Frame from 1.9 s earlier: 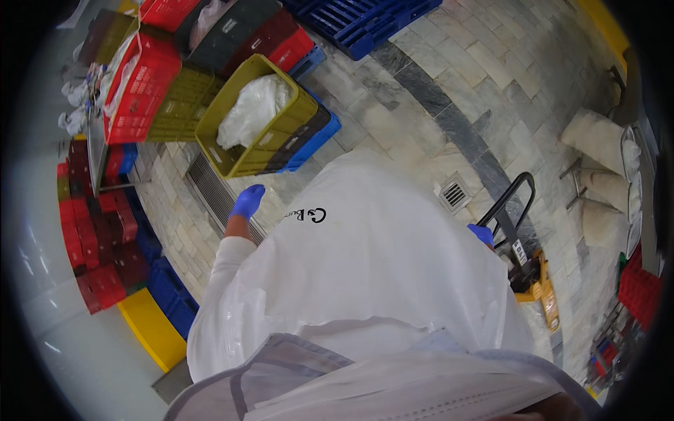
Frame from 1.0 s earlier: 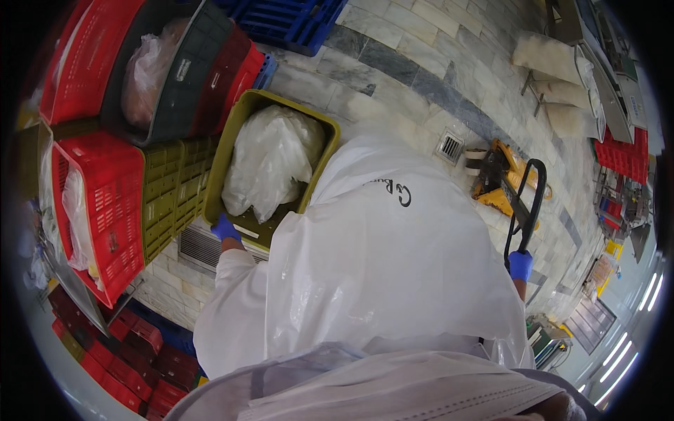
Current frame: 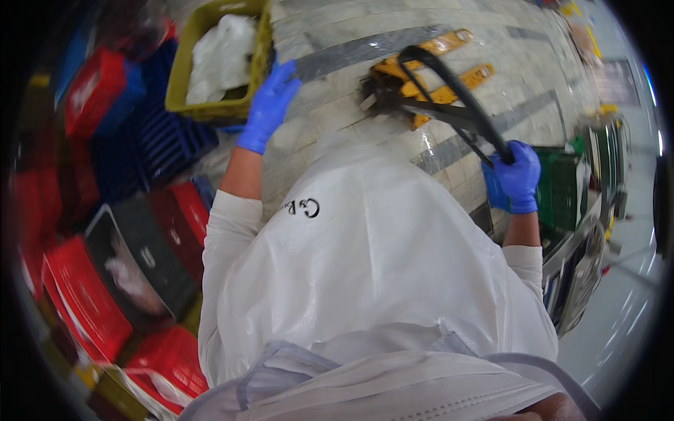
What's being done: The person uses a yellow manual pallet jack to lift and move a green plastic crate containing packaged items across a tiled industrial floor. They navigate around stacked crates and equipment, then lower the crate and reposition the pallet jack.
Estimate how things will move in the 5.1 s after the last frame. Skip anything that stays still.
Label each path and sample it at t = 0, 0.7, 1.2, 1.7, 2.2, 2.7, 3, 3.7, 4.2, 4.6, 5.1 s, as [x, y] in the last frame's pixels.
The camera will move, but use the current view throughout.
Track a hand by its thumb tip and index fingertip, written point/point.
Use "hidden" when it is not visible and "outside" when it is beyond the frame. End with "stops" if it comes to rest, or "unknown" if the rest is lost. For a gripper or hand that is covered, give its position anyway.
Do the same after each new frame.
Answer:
yellow manual pallet jack: [411, 89] [505, 85] [502, 53] [471, 0] outside outside outside outside outside outside outside
left hand: [298, 90]/[285, 65] [518, 48]/[513, 36] outside outside outside outside outside outside outside outside outside
right hand: [502, 158]/[508, 152] [549, 77]/[552, 79] [519, 14]/[517, 13] outside outside outside outside outside outside outside outside

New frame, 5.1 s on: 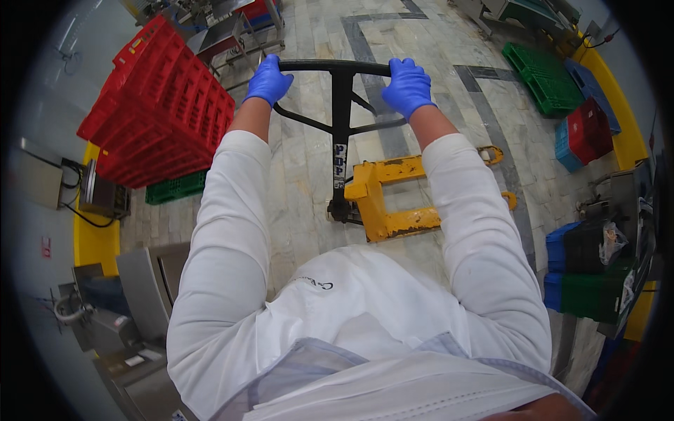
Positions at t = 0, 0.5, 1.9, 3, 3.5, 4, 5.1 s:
yellow manual pallet jack: [363, 192] [344, 106] [376, 25] [457, 20] [482, 39] [506, 64] [555, 138]
left hand: [290, 76]/[276, 62] [334, 23]/[328, 12] outside [498, 6]/[504, 7] [529, 34]/[534, 35] [549, 70]/[555, 70] [593, 177]/[598, 181]
right hand: [392, 83]/[393, 68] [413, 41]/[416, 30] [436, 3]/[443, 4] [498, 12]/[503, 13] [523, 38]/[528, 39] [544, 84]/[551, 89] [573, 163]/[577, 167]

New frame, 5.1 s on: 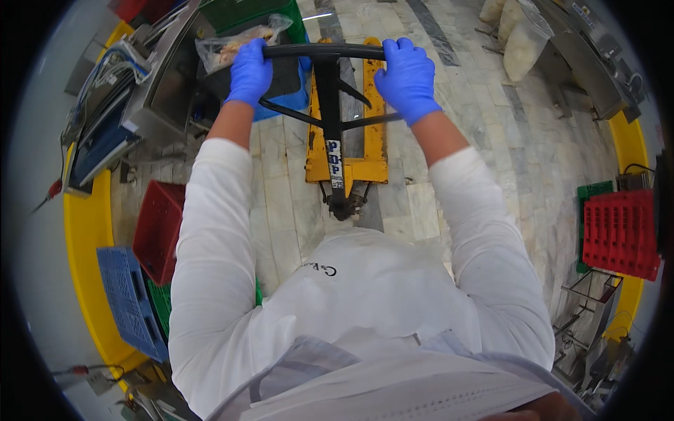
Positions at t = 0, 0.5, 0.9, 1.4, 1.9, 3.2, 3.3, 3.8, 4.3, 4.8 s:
yellow manual pallet jack: [343, 168] [363, 61] [380, 7] outside outside outside outside outside outside outside
left hand: [269, 55]/[263, 41] [282, 17]/[270, 9] [278, 41]/[272, 35] outside outside outside outside outside outside outside
right hand: [388, 64]/[388, 48] [395, 18]/[395, 13] [377, 37]/[382, 32] outside outside outside outside outside outside outside

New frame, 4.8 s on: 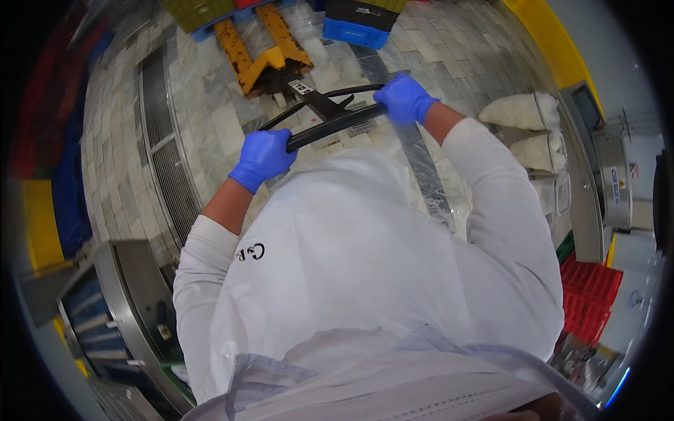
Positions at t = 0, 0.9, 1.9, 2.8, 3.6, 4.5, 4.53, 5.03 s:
yellow manual pallet jack: [274, 65] [290, 13] outside outside outside outside stops
left hand: [293, 149]/[285, 146] [279, 94]/[277, 91] [264, 20]/[261, 21] [201, 49]/[198, 47] [190, 17]/[185, 18] [190, 9]/[189, 9] [191, 16]/[190, 16] outside
right hand: [387, 107]/[387, 105] [354, 61]/[353, 60] outside [266, 24]/[267, 24] outside outside outside outside

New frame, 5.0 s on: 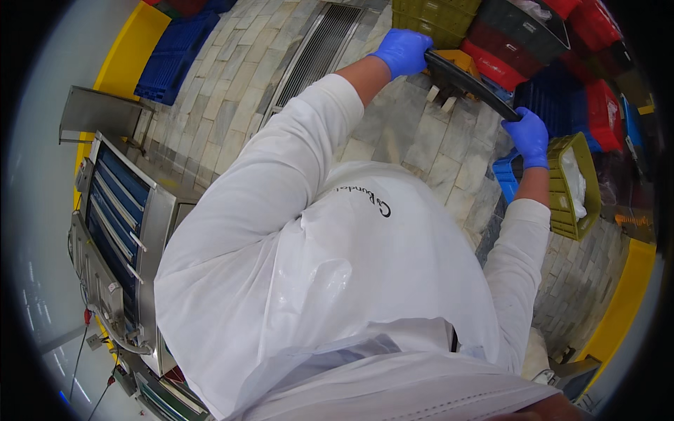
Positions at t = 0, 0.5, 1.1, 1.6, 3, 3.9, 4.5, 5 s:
yellow manual pallet jack: [453, 72] [451, 73] [464, 75] [470, 72] [447, 73] [443, 68] [451, 76] [440, 76]
left hand: [423, 60]/[423, 56] [394, 104]/[393, 102] [382, 114]/[381, 112] [366, 148]/[366, 145] [368, 154]/[367, 150] [405, 74]/[410, 69] [383, 122]/[385, 119] [374, 136]/[378, 133]
right hand: [505, 122]/[513, 117] [474, 163]/[480, 162] [465, 171]/[468, 169] [437, 197]/[439, 196] [438, 199]/[445, 195] [498, 135]/[503, 130] [460, 180]/[467, 175] [449, 192]/[455, 191]

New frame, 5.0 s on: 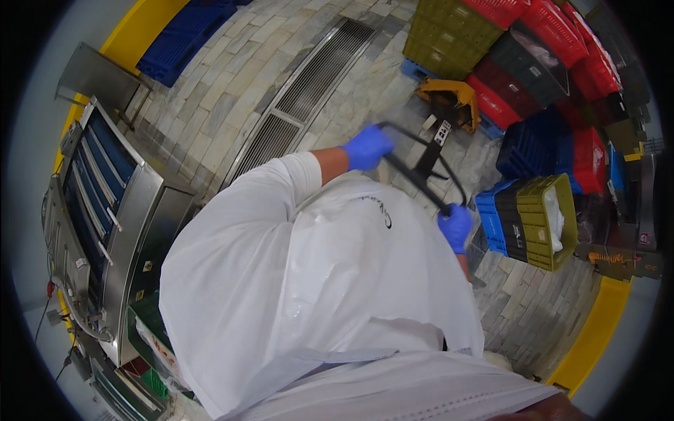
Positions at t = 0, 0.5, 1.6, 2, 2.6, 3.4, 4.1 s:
yellow manual pallet jack: [451, 103] [458, 106] [468, 106] [480, 109] [484, 107] [492, 123] [489, 128]
left hand: [381, 149]/[386, 147] [448, 78]/[451, 74] [375, 163]/[375, 158] [436, 86]/[436, 83] [443, 74]/[443, 68] [460, 79]/[457, 71] [443, 92]/[438, 81]
right hand: [443, 211]/[448, 211] [514, 145]/[519, 142] [431, 218]/[436, 215] [505, 156]/[508, 150] [514, 144]/[515, 140] [517, 143]/[521, 141] [501, 149]/[506, 145]

